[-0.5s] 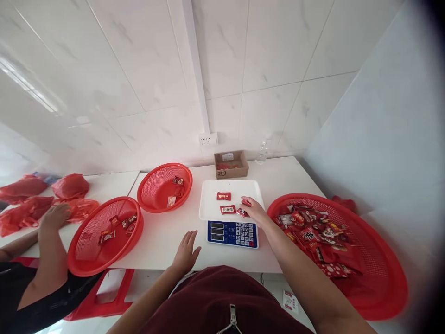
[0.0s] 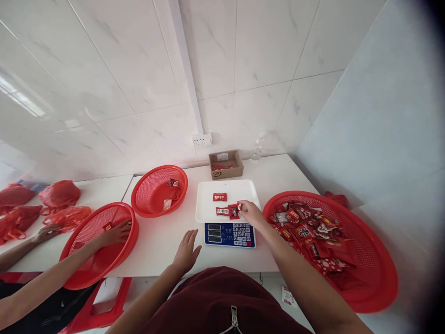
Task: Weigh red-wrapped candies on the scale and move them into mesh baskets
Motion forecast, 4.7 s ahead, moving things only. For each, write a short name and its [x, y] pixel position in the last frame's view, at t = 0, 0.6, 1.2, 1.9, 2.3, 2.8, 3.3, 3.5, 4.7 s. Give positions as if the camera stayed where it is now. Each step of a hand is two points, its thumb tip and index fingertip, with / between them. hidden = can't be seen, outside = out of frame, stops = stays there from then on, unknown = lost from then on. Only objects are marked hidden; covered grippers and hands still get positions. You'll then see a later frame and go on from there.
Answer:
large pinkish-red candy packet: hidden hidden hidden hidden hidden hidden hidden [284, 244] [257, 208]
right hand: [240, 211]/[237, 202] [217, 210]/[218, 198] [296, 230]/[293, 226] [288, 252]/[286, 242] [289, 257]/[288, 238] [293, 252]/[295, 248] [301, 265]/[299, 259] [285, 248]/[283, 243] [252, 206]/[254, 206]

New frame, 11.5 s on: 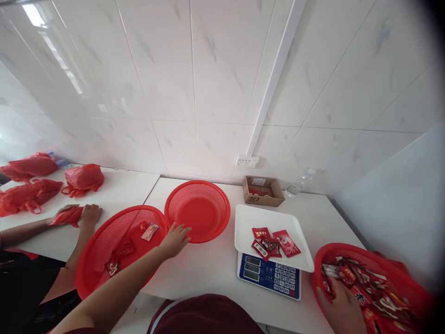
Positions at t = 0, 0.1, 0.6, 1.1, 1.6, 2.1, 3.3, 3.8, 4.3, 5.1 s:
red mesh basket: [122, 252] [122, 252] [122, 252] [122, 252] [122, 252] [122, 252] [122, 252] [120, 256] [125, 242] [140, 200]
red mesh basket: [197, 211] [197, 212] [203, 226] [203, 227] [203, 227] [204, 227] [204, 226] [203, 226] [200, 211] [201, 209]
red candy with pale lettering: [261, 233] [261, 233] [261, 233] [261, 233] [261, 233] [260, 228] [188, 214] stops
red candy with white label: [260, 249] [260, 249] [260, 249] [268, 235] [205, 243] [205, 243] [205, 243] hidden hidden hidden
large pinkish-red candy packet: [286, 243] [286, 243] [286, 243] [286, 243] [286, 243] [286, 243] [255, 227] [224, 239] stops
left hand: [186, 237]/[191, 229] [198, 249]/[201, 238] [206, 263]/[209, 258] [204, 265]/[206, 261] [204, 264]/[206, 261] [204, 263]/[206, 261] [202, 262]/[206, 255] [166, 246]/[158, 234] [157, 249]/[163, 232] [197, 247]/[200, 234]
right hand: [315, 279]/[320, 269] [305, 269]/[310, 259] [258, 248]/[261, 237] [265, 237]/[265, 228] [254, 234]/[258, 223] [261, 230]/[258, 225] [257, 225]/[256, 217] [224, 264]/[221, 267] [220, 257]/[220, 240] [242, 290]/[238, 276]

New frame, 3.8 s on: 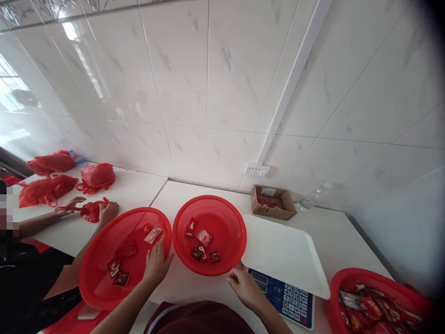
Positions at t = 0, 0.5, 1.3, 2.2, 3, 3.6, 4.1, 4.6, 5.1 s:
red mesh basket: [126, 257] [132, 242] [148, 201] stops
red mesh basket: [209, 235] [207, 218] [208, 216] [185, 253] [190, 236] stops
left hand: [170, 250]/[163, 237] [161, 252]/[167, 235] [201, 255]/[205, 241] [212, 285]/[220, 265] [229, 285]/[231, 265] [237, 287]/[242, 269] [235, 286]/[238, 267] [236, 291]/[240, 271] [237, 301]/[242, 280]
right hand: [229, 277]/[226, 280] [225, 269]/[226, 251] [247, 310]/[243, 292] outside/[380, 325] outside/[347, 328] outside outside/[351, 310] [358, 330]/[354, 303] [376, 333]/[358, 320]

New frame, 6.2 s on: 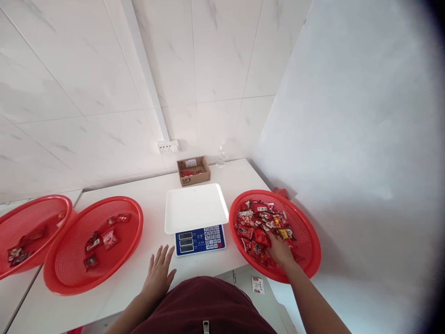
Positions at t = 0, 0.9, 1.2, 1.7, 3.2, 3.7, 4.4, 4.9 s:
bunch of orange-red candies: hidden hidden [278, 230] [208, 210] [194, 208] stops
right hand: [268, 246]/[267, 231] [258, 245]/[265, 226] [269, 228]/[278, 223] [207, 204]/[212, 197] [266, 247]/[268, 238] [267, 250]/[262, 242] unknown

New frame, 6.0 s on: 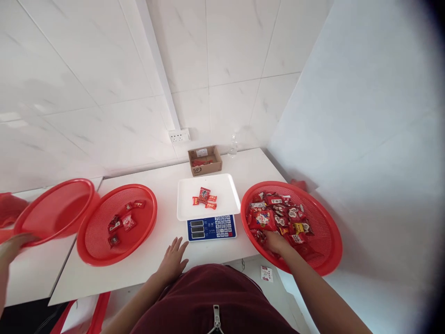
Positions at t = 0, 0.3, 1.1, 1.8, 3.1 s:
red candy packet with white spots: hidden hidden [194, 214] [196, 211] [203, 209]
small red candy with white patch: hidden hidden [190, 206] [187, 207] [177, 222]
left hand: [183, 261]/[187, 243] [183, 261]/[187, 243] [186, 201]/[201, 203] [187, 208]/[194, 210] [176, 223]/[183, 227]
right hand: [266, 245]/[259, 236] [271, 246]/[265, 243] [188, 207]/[189, 202] [199, 201]/[198, 202] [207, 213]/[206, 206]

